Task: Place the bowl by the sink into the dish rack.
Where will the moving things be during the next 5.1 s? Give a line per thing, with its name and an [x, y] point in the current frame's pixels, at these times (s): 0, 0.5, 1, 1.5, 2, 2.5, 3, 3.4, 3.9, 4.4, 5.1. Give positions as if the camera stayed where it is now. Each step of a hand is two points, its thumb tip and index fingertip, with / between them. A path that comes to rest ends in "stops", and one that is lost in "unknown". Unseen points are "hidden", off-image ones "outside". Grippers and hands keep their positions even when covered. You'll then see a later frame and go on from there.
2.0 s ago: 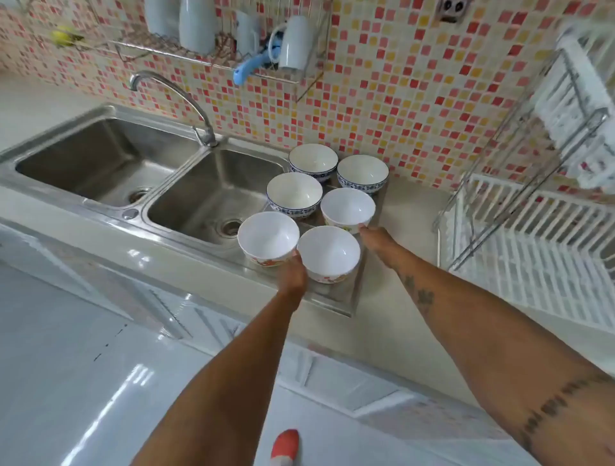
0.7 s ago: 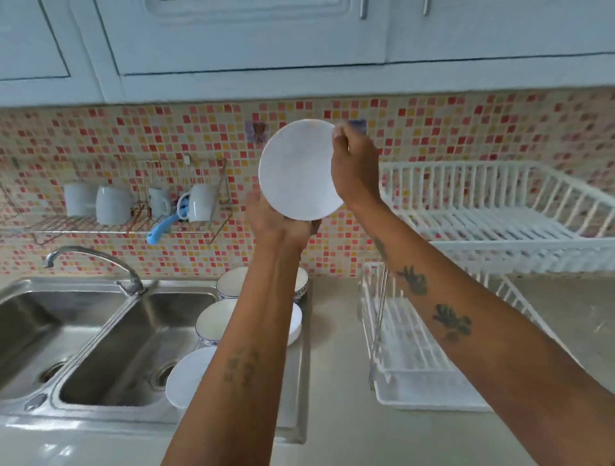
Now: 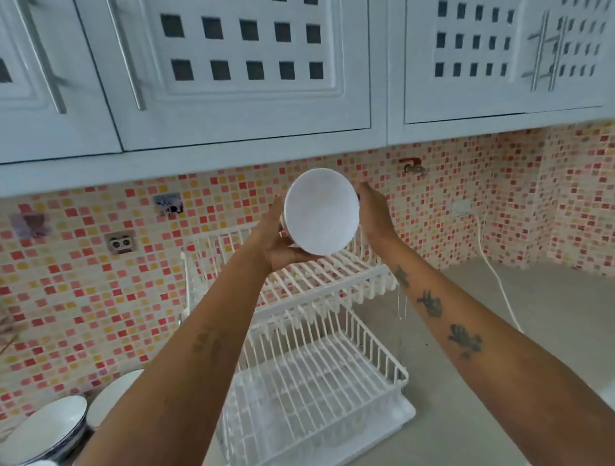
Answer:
white bowl with colorful print: [322, 211] [333, 240] [345, 261] [341, 263] hidden hidden hidden hidden hidden [337, 268] [337, 268]
white bowl with orange cartoon print: outside outside outside outside outside outside outside outside outside [15, 362] [292, 218]
left hand: [295, 197]/[302, 215] [343, 235]/[318, 235] [345, 277]/[336, 252] [347, 253]/[334, 245] [65, 302]/[55, 314] outside outside outside outside outside/[11, 346] [255, 200]/[272, 210]
right hand: [357, 183]/[340, 203] [342, 212]/[345, 235] [347, 244]/[354, 247] [344, 227]/[342, 223] [95, 254]/[77, 255] outside outside outside outside [61, 319]/[70, 305] [337, 180]/[312, 190]

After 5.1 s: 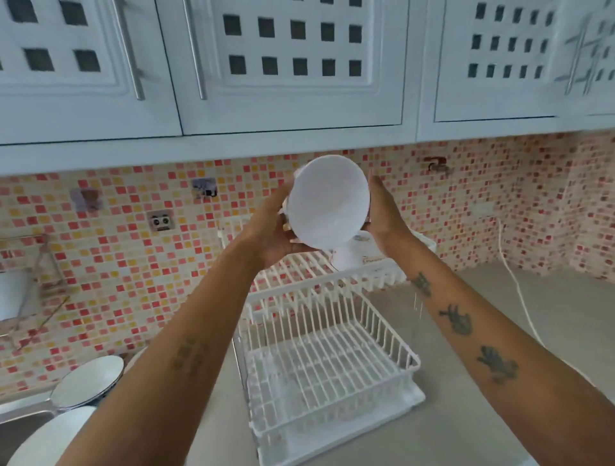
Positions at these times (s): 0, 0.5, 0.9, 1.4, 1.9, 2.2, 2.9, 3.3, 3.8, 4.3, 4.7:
white bowl with orange cartoon print: [328, 202] [364, 227] [367, 238] [365, 248] [349, 246] [365, 246] stops
white bowl with bear print: [135, 416] [135, 416] [135, 416] [135, 416] [135, 416] [135, 416] [135, 416] [135, 416] [141, 421] [128, 393] [113, 275]
left hand: [296, 184]/[307, 195] [373, 245]/[358, 203] [372, 261]/[359, 221] [368, 267]/[360, 234] [364, 245]/[346, 214] [246, 225]/[232, 214] [53, 389]/[62, 406] [105, 433]/[110, 457] [126, 452]/[131, 443] [118, 432]/[131, 406] [118, 312]/[124, 285]
right hand: [371, 170]/[346, 179] [367, 195]/[365, 212] [367, 216]/[373, 218] [371, 225]/[376, 227] [356, 211]/[364, 199] [253, 194]/[260, 185] [89, 306]/[83, 305] [148, 379]/[154, 375] [166, 398]/[158, 392] [154, 366]/[137, 360] [151, 251]/[126, 234]

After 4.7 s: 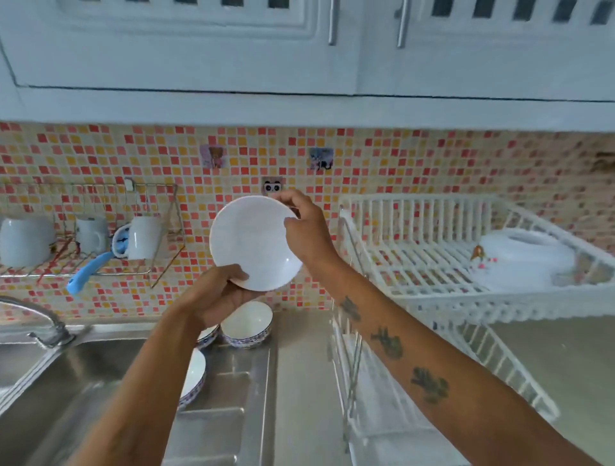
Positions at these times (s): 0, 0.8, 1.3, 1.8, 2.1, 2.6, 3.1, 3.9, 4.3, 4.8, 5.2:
white bowl with bear print: [256, 243] [563, 197] [559, 233] [542, 251] [545, 253] [526, 250] stops
blue-patterned ceramic bowl: [192, 377] [192, 377] [192, 377] [192, 377] [192, 377] [192, 377] [192, 377] [172, 376] [180, 378] [182, 380] [190, 346]
left hand: [249, 279]/[257, 252] [536, 156]/[533, 183] [587, 258]/[549, 209] [563, 283]/[528, 234] [567, 283]/[529, 233] [480, 199]/[451, 193] [167, 244]/[166, 259] [132, 365]/[141, 381] [148, 381]/[141, 375] [146, 392]/[147, 375] [142, 346]/[159, 339]
right hand: [291, 224]/[269, 201] outside/[597, 161] [610, 193]/[567, 211] [555, 230]/[551, 232] [553, 233]/[548, 236] [517, 182]/[505, 175] [208, 209]/[194, 212] [188, 342]/[199, 339] [187, 361]/[189, 358] [190, 361]/[191, 358] [202, 322]/[201, 324]

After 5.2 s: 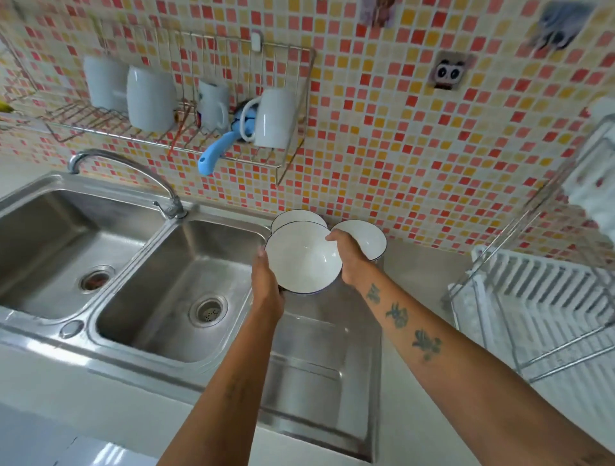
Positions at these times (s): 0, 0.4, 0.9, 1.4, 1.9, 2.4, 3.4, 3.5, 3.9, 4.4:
blue-patterned ceramic bowl: [303, 257] [430, 142] outside outside outside outside outside stops
left hand: [265, 249]/[279, 244] [356, 123]/[403, 106] outside outside outside outside [486, 145]/[486, 166] [411, 167]/[413, 181] [321, 222]/[326, 240] [336, 244]/[339, 253]
right hand: [324, 237]/[321, 239] [518, 102]/[495, 89] unknown

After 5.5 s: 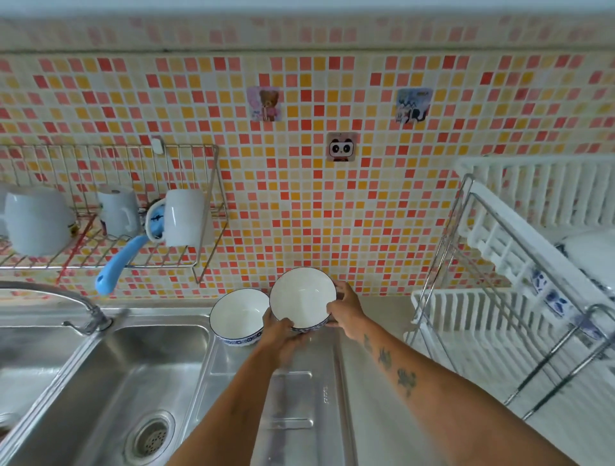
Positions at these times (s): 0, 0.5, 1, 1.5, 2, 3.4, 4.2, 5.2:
blue-patterned ceramic bowl: [303, 299] [305, 261] [567, 226] outside outside outside outside outside
left hand: [298, 328]/[284, 302] [265, 246]/[308, 248] [503, 193]/[534, 200] outside outside outside [317, 257]/[326, 272] [216, 319]/[219, 327]
right hand: [329, 311]/[329, 284] [358, 264]/[349, 219] outside outside outside outside [431, 235]/[404, 226] [253, 316]/[268, 317]

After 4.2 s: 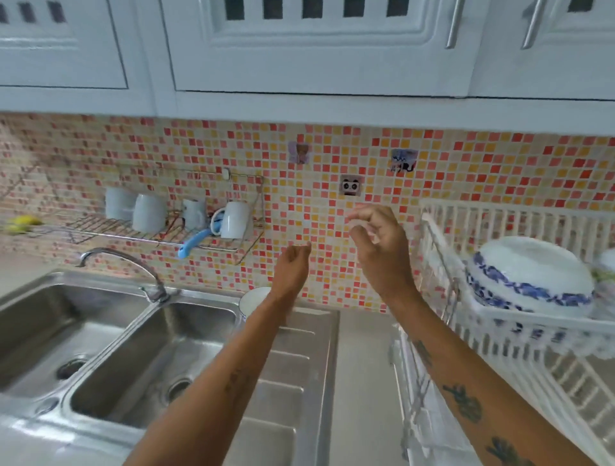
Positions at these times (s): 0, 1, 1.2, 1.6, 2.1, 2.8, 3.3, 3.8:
blue-patterned ceramic bowl: [254, 303] [260, 304] [261, 305] [262, 305] [285, 258] [516, 212] [575, 233] [554, 255]
left hand: [308, 244]/[314, 256] [243, 302]/[243, 311] [250, 315]/[248, 310] [249, 323]/[249, 309] [269, 243]/[294, 253] [482, 168]/[514, 194] [604, 266]/[532, 196] [585, 284]/[514, 219]
right hand: [352, 224]/[343, 220] [270, 305]/[282, 310] [269, 316]/[276, 311] [275, 319]/[280, 308] [319, 267]/[318, 244] outside/[553, 175] outside/[568, 207] [589, 214]/[540, 248]

